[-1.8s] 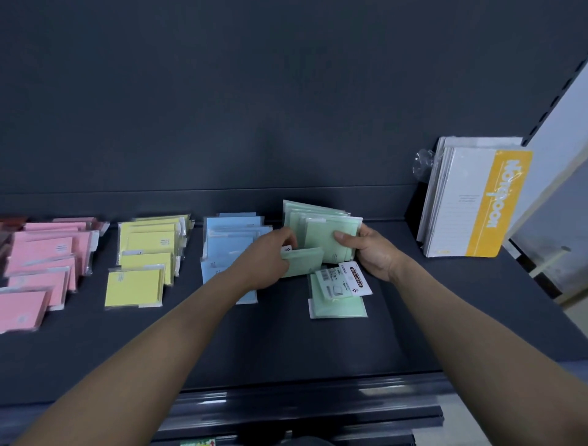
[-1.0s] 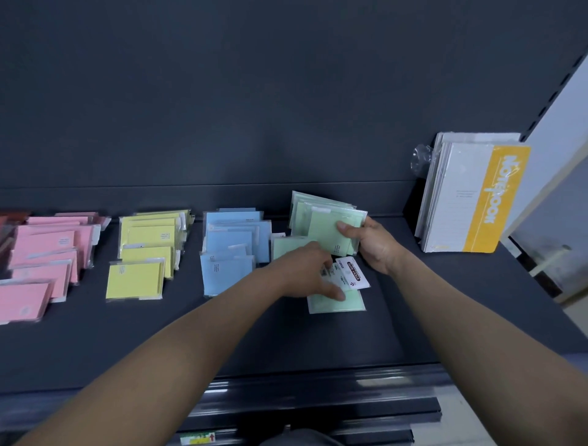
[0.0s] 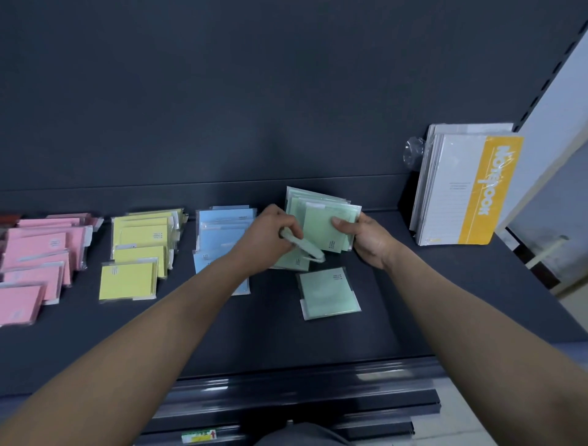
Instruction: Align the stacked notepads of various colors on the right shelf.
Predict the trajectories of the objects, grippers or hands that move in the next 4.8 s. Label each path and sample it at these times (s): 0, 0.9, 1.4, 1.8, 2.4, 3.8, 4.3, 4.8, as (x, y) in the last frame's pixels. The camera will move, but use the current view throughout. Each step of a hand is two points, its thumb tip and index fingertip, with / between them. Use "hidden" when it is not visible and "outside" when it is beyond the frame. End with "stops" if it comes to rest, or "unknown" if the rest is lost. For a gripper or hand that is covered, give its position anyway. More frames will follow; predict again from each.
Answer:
green notepad with white label: (304, 246) (296, 259) (335, 301) (327, 306) (327, 295) hidden hidden hidden
green notepad: (329, 293) (329, 293) (329, 293) (348, 315) (324, 322) hidden hidden hidden
left hand: (293, 241)/(301, 238) (287, 272)/(285, 239) (325, 301)/(349, 274) (309, 315)/(340, 280) (317, 309)/(328, 268) (321, 254)/(274, 193) (323, 247)/(274, 190) (315, 242)/(285, 195)
right hand: (330, 222)/(327, 214) (330, 223)/(328, 213) (331, 223)/(328, 216) (334, 223)/(330, 215) (334, 225)/(330, 215) (328, 235)/(319, 209) (322, 256)/(322, 207) (323, 242)/(329, 189)

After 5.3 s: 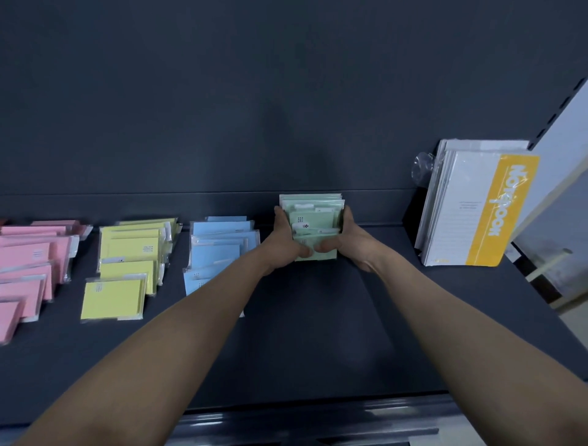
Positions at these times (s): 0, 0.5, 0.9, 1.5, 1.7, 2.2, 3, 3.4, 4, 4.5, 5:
stack of blue notepads: (220, 250) (220, 250) (220, 250) (232, 264) (229, 264) (236, 258) (224, 249) (224, 250) (226, 249) (230, 246) (227, 240)
blue notepad: hidden hidden hidden hidden hidden hidden hidden hidden (204, 222) (200, 218) (200, 209)
left hand: (311, 255)/(275, 207) (308, 247)/(270, 211) (308, 247)/(272, 209) (224, 278)/(213, 215) (215, 301)/(196, 226) (218, 284)/(193, 215) (213, 278)/(178, 208) (199, 241)/(198, 220) (183, 229)/(196, 223) (187, 231)/(177, 221) (181, 214)/(173, 212)
right hand: (312, 255)/(331, 211) (323, 255)/(338, 216) (322, 256)/(343, 217) (240, 228)/(252, 208) (229, 229)/(257, 220) (223, 225)/(233, 228) (211, 222)/(222, 211) (215, 274)/(225, 212) (214, 273)/(233, 209) (220, 266)/(242, 216) (209, 263)/(229, 210)

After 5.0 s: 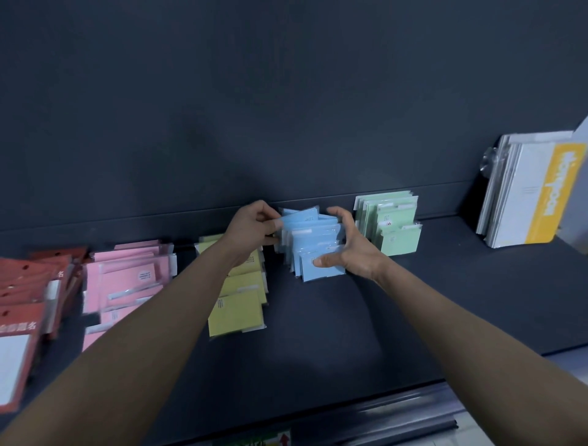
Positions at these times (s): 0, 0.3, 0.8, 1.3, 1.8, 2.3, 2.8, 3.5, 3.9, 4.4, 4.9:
stack of blue notepads: (313, 244) (311, 242) (320, 241) (322, 244) (324, 245) (321, 247) (311, 244) (304, 242) (307, 235) (314, 235) (311, 231)
blue notepad: (300, 216) (280, 193) (285, 227) (294, 226) (297, 228) (296, 233) (287, 253) (286, 250) hidden hidden hidden
left hand: (279, 222)/(277, 221) (249, 190)/(257, 186) (267, 218)/(272, 215) (293, 237)/(285, 208) (297, 241)/(296, 228) (294, 243)/(298, 220) (274, 263)/(301, 219) (281, 251)/(280, 213) (280, 248)/(277, 228) (292, 247)/(289, 217) (312, 257)/(295, 218)
right hand: (315, 265)/(324, 215) (311, 261)/(316, 223) (316, 258)/(316, 218) (328, 262)/(313, 224) (342, 266)/(327, 209) (354, 268)/(343, 257) (320, 270)/(329, 217) (314, 268)/(319, 220) (316, 259)/(320, 216) (326, 260)/(325, 212) (323, 258)/(321, 215)

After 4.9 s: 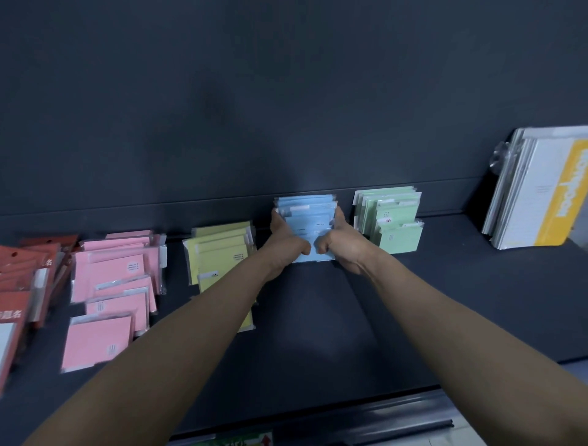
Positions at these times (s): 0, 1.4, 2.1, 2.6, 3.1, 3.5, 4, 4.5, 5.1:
stack of yellow notepads: (221, 255) (221, 255) (221, 255) (221, 255) (210, 269) (211, 259) (206, 255) (202, 259) (208, 259)
yellow notepad: (246, 321) (246, 321) (246, 321) (246, 321) (198, 317) (208, 293) (216, 288) (221, 290) (228, 304)
left hand: (306, 253)/(291, 212) (304, 242)/(278, 218) (305, 237)/(278, 212) (252, 237)/(228, 195) (223, 301)/(179, 227) (225, 282)/(181, 223) (228, 282)/(180, 226) (228, 284)/(189, 227) (220, 278)/(182, 232)
right hand: (317, 255)/(318, 209) (318, 250)/(329, 224) (322, 246)/(328, 221) (266, 226)/(267, 198) (222, 260)/(259, 221) (219, 246)/(241, 229) (222, 243)/(224, 231) (224, 206)/(242, 196) (220, 274)/(236, 219)

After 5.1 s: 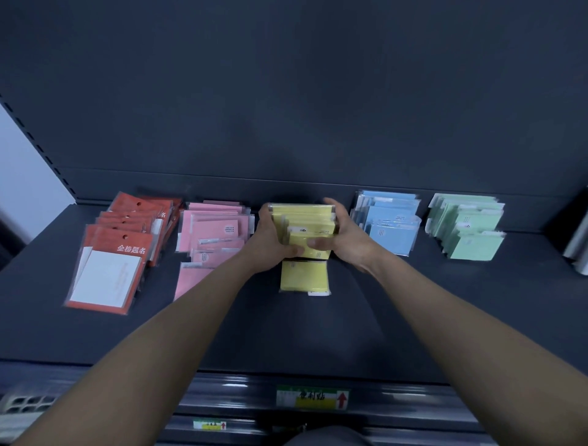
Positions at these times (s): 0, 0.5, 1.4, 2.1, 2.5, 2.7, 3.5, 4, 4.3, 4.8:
stack of yellow notepads: (305, 230) (303, 228) (305, 221) (314, 211) (314, 213) (314, 212) (307, 209) stops
yellow notepad: (304, 277) (307, 277) (308, 245) (314, 232) (314, 233) (313, 232) (292, 228) stops
stack of pink notepads: (211, 241) (211, 241) (211, 241) (211, 241) (211, 241) (211, 241) (216, 241) (222, 235) (223, 231) (221, 225)
left hand: (303, 252)/(271, 207) (297, 294)/(292, 261) (311, 252)/(278, 201) (313, 239)/(281, 195) (309, 233)/(278, 193) (301, 222)/(277, 181) (200, 270)/(187, 223) (217, 258)/(186, 205) (217, 255)/(197, 202) (216, 250)/(196, 197)
right hand: (306, 247)/(321, 202) (309, 242)/(315, 206) (319, 252)/(321, 201) (323, 239)/(353, 202) (329, 242)/(349, 207) (331, 223)/(338, 193) (220, 226)/(258, 204) (209, 208)/(236, 210) (216, 206)/(225, 206) (222, 194)/(224, 201)

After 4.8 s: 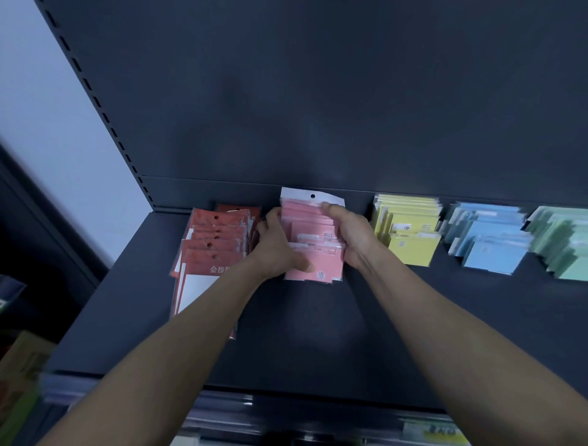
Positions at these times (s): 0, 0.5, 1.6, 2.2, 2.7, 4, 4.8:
left hand: (311, 266)/(284, 209) (312, 266)/(293, 206) (309, 255)/(295, 213) (310, 259)/(303, 217) (310, 259)/(303, 218) (308, 271)/(304, 222) (310, 278)/(305, 228)
right hand: (317, 208)/(317, 214) (332, 209)/(329, 209) (335, 211)/(326, 207) (321, 217)/(326, 229) (325, 211)/(339, 217) (330, 211)/(332, 228) (339, 225)/(338, 237)

